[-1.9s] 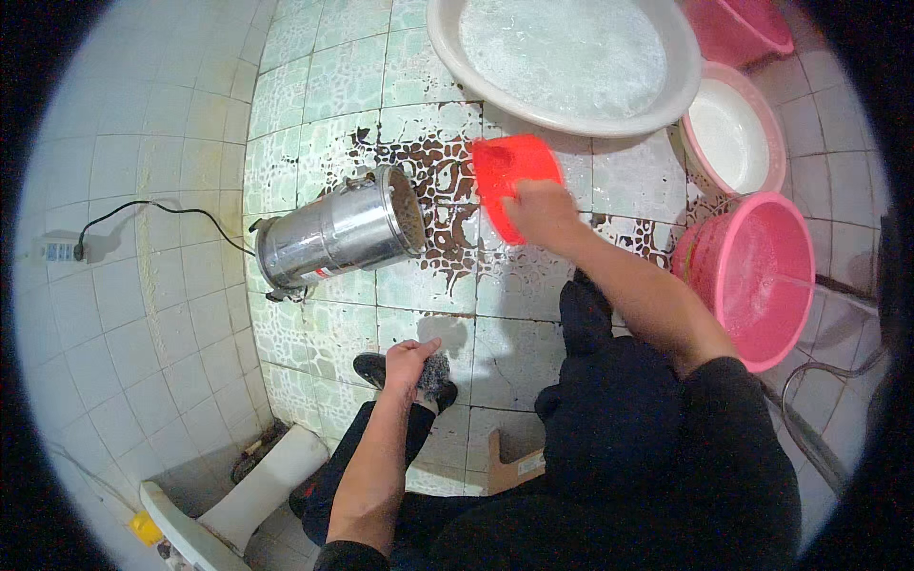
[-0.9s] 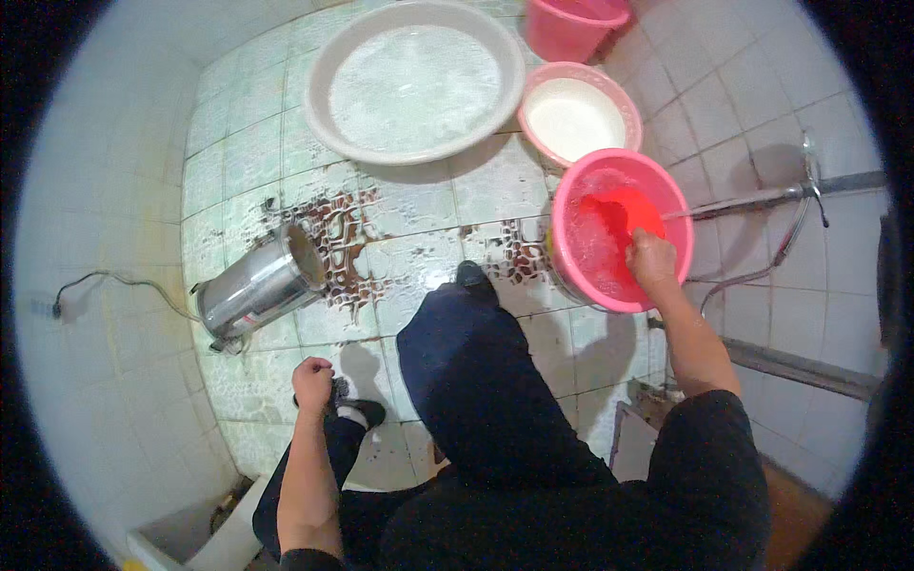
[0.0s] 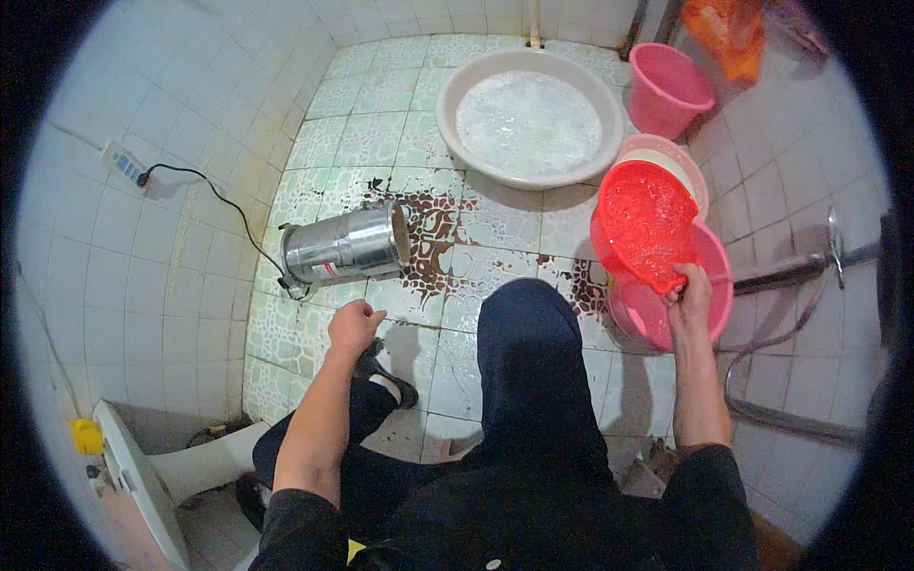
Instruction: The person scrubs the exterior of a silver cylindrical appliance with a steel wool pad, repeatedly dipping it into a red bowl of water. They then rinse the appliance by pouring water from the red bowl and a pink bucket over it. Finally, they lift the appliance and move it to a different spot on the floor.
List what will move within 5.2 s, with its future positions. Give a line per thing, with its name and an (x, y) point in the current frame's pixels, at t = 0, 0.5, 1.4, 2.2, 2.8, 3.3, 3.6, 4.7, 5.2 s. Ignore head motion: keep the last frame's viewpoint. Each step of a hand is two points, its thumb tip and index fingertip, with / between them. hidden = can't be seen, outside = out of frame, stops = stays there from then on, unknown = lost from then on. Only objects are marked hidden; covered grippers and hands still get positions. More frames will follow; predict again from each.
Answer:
red plastic bowl with broken rim: (646, 224) (533, 250) (493, 250) (481, 227) (456, 225) (659, 254) (689, 305) (631, 244) (538, 245)
steel wool pad: (373, 348) hidden hidden hidden (394, 244) stops
left hand: (383, 314)/(369, 318) (398, 259)/(369, 252) (397, 265)/(372, 259) (393, 253)/(375, 260) (393, 257)/(373, 264) (386, 236)/(365, 256) (392, 248)/(366, 259) (389, 241)/(370, 258) (386, 226)/(366, 250)
right hand: (679, 262)/(685, 265) (568, 265)/(566, 257) (521, 259)/(520, 261) (508, 233)/(511, 236) (469, 232)/(480, 233) (696, 272)/(695, 266) (717, 315)/(722, 307) (666, 267)/(667, 256) (564, 254)/(565, 255)

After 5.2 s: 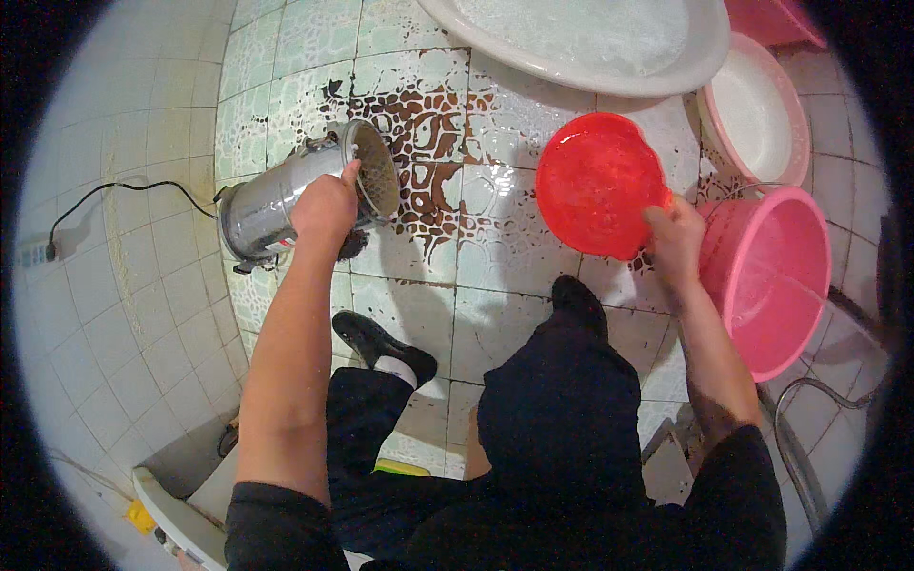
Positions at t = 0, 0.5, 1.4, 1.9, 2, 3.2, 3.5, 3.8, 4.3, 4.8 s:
red plastic bowl with broken rim: (601, 186) (530, 163) (534, 143) (478, 151) (470, 137) (735, 253) (735, 260) (725, 242) (721, 245) (731, 238)
steel wool pad: (351, 244) (351, 244) (351, 244) (351, 244) (351, 244) (430, 345) (435, 361) (408, 381) (406, 365) (397, 366)
left hand: (353, 163)/(333, 199) (352, 162)/(330, 197) (352, 164)/(332, 201) (368, 193)/(338, 216) (367, 185)/(343, 212) (419, 281)/(404, 282) (422, 290)/(407, 285) (388, 285)/(367, 274) (383, 299)/(365, 291) (395, 296)/(375, 289)
right hand: (642, 208)/(642, 207) (575, 178)/(573, 175) (567, 154)/(579, 161) (492, 167)/(508, 166) (477, 156)/(492, 154) (750, 281)/(759, 274) (758, 276)/(772, 261) (750, 273)/(756, 268) (744, 264)/(760, 250) (754, 276)/(756, 268)

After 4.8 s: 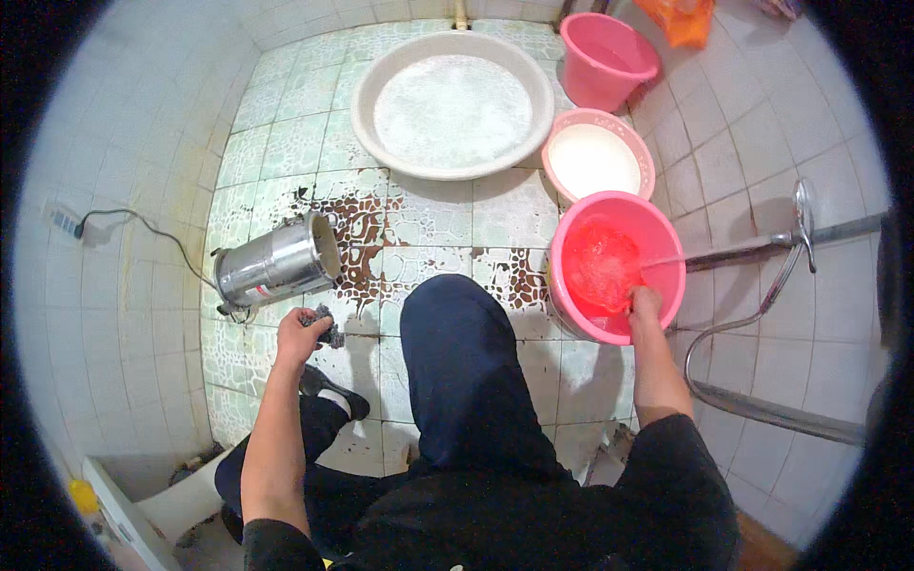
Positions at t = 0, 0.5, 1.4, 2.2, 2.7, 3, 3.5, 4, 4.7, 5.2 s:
red plastic bowl with broken rim: (601, 266) (607, 221) (401, 229) (398, 222) stops
steel wool pad: (326, 328) (336, 316) (402, 238) (332, 233) (325, 264) (321, 235) (325, 248) (331, 248) (329, 230) (323, 262)
left hand: (332, 319)/(320, 317) (338, 304)/(331, 307) (402, 265)/(400, 258) (314, 259)/(292, 230) (314, 256)/(293, 230) (316, 253)/(294, 228) (315, 256)/(293, 230) (315, 247)/(294, 228) stops
right hand: (634, 289)/(635, 283) (645, 257)/(651, 235) (434, 229)/(440, 211) (337, 238)/(335, 229) (333, 279)/(325, 264) (318, 240)/(321, 233) (337, 258)/(327, 244) (338, 266)/(335, 251) (326, 233)/(335, 234) (332, 274)/(321, 264)

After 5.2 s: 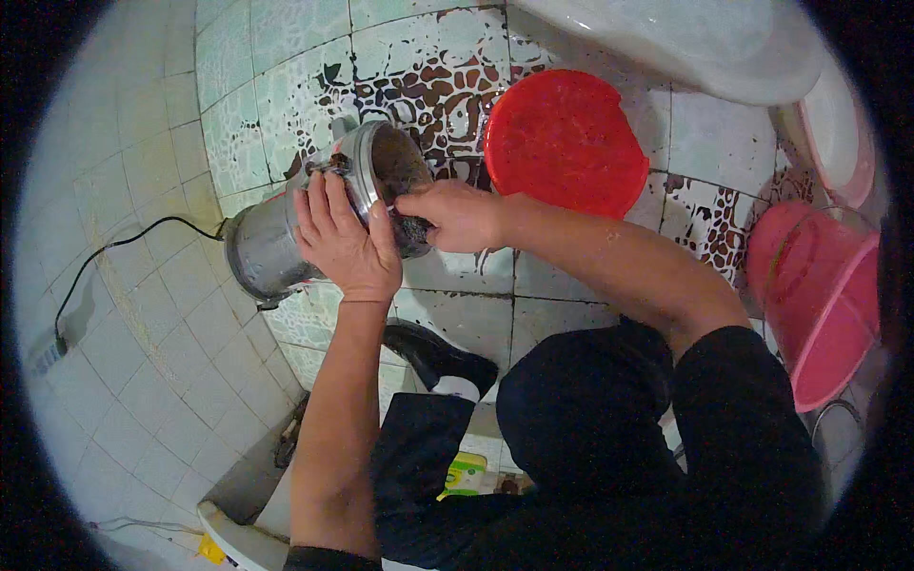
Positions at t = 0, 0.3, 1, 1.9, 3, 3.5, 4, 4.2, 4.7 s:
steel wool pad: (410, 228) (402, 156) (407, 192) (410, 220) (592, 155) (627, 129) (415, 221) (384, 154) (525, 149)
right hand: (427, 227)/(401, 210) (393, 147)/(395, 130) (430, 192)/(417, 174) (410, 222)/(390, 208) (615, 173)/(590, 144) (634, 133)/(623, 100) (422, 221)/(401, 202) (419, 176)/(395, 164) (534, 177)/(514, 136)

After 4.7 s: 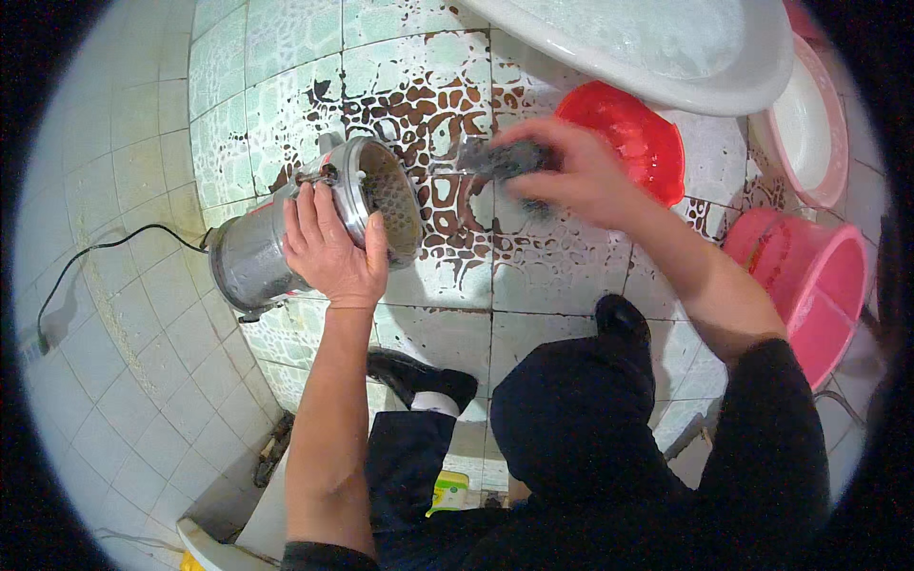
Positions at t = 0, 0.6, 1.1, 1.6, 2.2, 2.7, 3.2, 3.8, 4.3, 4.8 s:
steel wool pad: (511, 164) (584, 149) (400, 235) (397, 227) (410, 231) (399, 221) (798, 243) (816, 57) (177, 550) hidden
left hand: (380, 213)/(326, 183) (379, 236)/(325, 191) (371, 215)/(325, 185) (372, 213)/(327, 183) (378, 215)/(329, 182) (357, 218)/(312, 187) (344, 236)/(308, 210) (437, 514)/(269, 550) (191, 555)/(187, 554) (343, 488)/(323, 476)
right hand: (519, 190)/(501, 151) (571, 144)/(567, 122) (407, 238)/(386, 229) (396, 227)/(384, 214) (421, 235)/(401, 229) (406, 229)/(393, 206) (792, 250)/(796, 226) (803, 152)/(805, 49) (327, 482)/(288, 455) (604, 189)/(622, 184)

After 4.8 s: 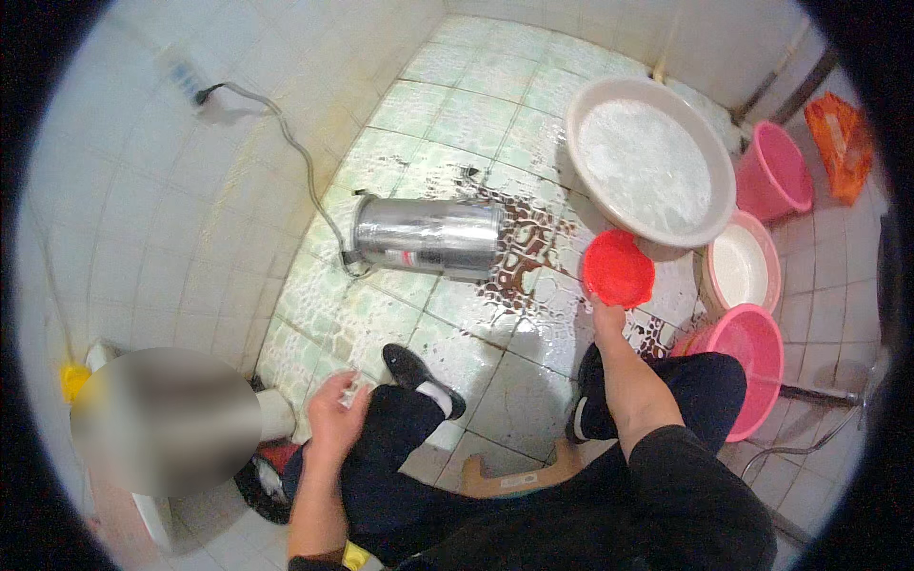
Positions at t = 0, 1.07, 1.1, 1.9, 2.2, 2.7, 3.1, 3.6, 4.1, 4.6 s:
red plastic bowl with broken rim: (617, 270) (613, 275) (620, 281) (676, 264) (759, 363) (729, 374) (767, 353) (580, 270) (639, 298) (581, 266)
left hand: (364, 391)/(351, 376) (489, 275)/(468, 238) (490, 272)/(469, 235) (481, 284)/(463, 239) (481, 276)/(461, 237) (486, 261)/(463, 225) (486, 252)/(462, 220) (488, 267)/(468, 223) (486, 275)/(467, 229) (485, 264)/(466, 226)
right hand: (597, 290)/(608, 295) (634, 283)/(636, 284) (639, 285)/(642, 288) (709, 290)/(711, 285) (770, 380)/(776, 381) (738, 394)/(739, 397) (773, 399)/(776, 396) (611, 280)/(607, 276) (654, 313)/(654, 310) (604, 273)/(610, 273)

